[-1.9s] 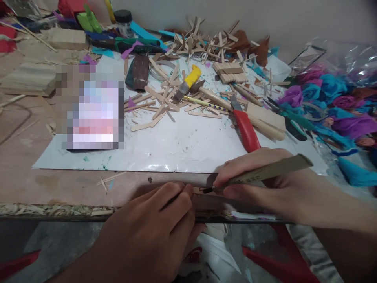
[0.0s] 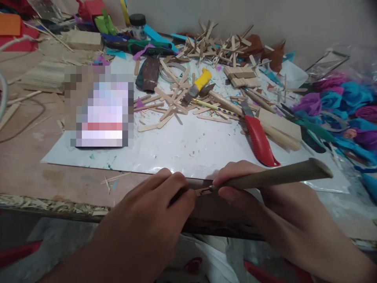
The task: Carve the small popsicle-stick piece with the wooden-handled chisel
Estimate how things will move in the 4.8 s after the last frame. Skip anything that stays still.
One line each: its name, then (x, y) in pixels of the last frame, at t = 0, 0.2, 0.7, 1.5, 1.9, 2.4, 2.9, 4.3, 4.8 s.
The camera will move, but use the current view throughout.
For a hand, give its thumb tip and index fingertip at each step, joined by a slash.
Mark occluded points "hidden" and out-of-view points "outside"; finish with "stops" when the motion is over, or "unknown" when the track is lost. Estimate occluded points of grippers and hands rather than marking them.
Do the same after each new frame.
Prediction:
wooden-handled chisel: (268, 178) (268, 180) (243, 158) (266, 187) (283, 189) (272, 183) (279, 216) (271, 193) (273, 199)
left hand: (172, 196)/(195, 200) (171, 197)/(196, 198) (173, 199)/(195, 202) (183, 196)/(203, 195) (175, 197)/(197, 199) (170, 199)/(195, 199) unknown
right hand: (217, 180)/(219, 198) (219, 186)/(216, 197) (205, 172)/(211, 187) (214, 190)/(212, 199) (219, 189)/(220, 200) (218, 187)/(216, 198) (190, 210)/(192, 185) (213, 190)/(208, 196) (213, 193)/(208, 201)

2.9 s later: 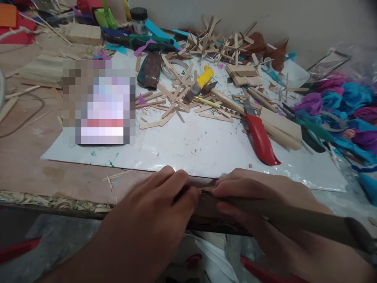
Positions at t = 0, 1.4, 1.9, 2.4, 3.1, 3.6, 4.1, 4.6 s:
wooden-handled chisel: (283, 214) (276, 192) (278, 197) (261, 189) (278, 201) (277, 199) (279, 194) (279, 195)
right hand: (194, 208)/(195, 183) (216, 188)/(211, 194) (216, 191)/(211, 199) (209, 189)/(210, 203) (220, 192)/(216, 202) (205, 199)/(207, 199) (217, 191)/(214, 202) (218, 193)/(217, 205)

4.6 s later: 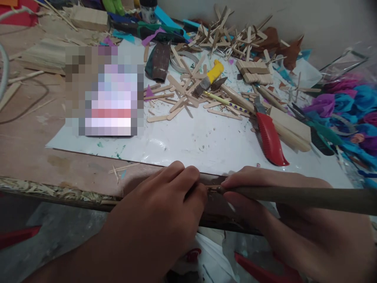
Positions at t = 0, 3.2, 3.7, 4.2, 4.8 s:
wooden-handled chisel: (297, 197) hidden hidden (267, 236) (268, 238)
left hand: (184, 194)/(202, 194) (178, 193)/(196, 203) (187, 197)/(193, 205) (194, 201)/(200, 204) (192, 192)/(199, 202)

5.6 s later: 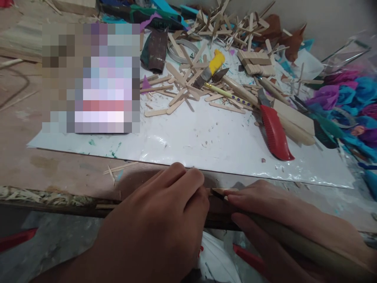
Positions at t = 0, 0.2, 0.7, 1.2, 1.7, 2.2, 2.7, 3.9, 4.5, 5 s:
wooden-handled chisel: (286, 238) (284, 240) (272, 266) (289, 250) (284, 251) (300, 246) (302, 247) hidden hidden (286, 191)
small notched popsicle-stick piece: (215, 191) (215, 192) (216, 193) (215, 191) (215, 191) (214, 192) (214, 192) (216, 181) (213, 183) (210, 185)
left hand: (194, 189)/(203, 201) (193, 190)/(204, 204) (184, 199)/(207, 201) (186, 199)/(202, 210) (185, 197)/(203, 205) (179, 204)/(211, 199) (182, 200)/(206, 199) (181, 184)/(200, 194) unknown
right hand: (230, 208)/(225, 205) (238, 214)/(225, 211) (234, 216)/(218, 214) (244, 218)/(229, 207) (208, 211)/(212, 193) (238, 209)/(233, 206) (234, 206)/(228, 205) unknown

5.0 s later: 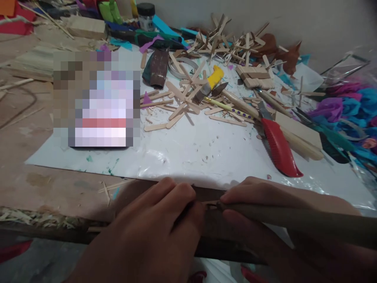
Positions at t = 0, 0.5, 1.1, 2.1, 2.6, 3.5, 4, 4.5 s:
wooden-handled chisel: (295, 219) (287, 215) (286, 271) (291, 275) outside outside outside outside
left hand: (184, 215)/(197, 220) (199, 223)/(213, 210) (176, 219)/(195, 228) (176, 213)/(192, 233) (174, 222)/(198, 223) (176, 221)/(202, 218) (173, 226)/(191, 235) (175, 227)/(192, 240)
right hand: (224, 212)/(226, 207) (229, 207)/(216, 217) (244, 241)/(225, 228) (234, 246)/(224, 229) (219, 255)/(211, 236) (236, 217)/(220, 232) (251, 216)/(230, 248) (246, 213)/(218, 242)

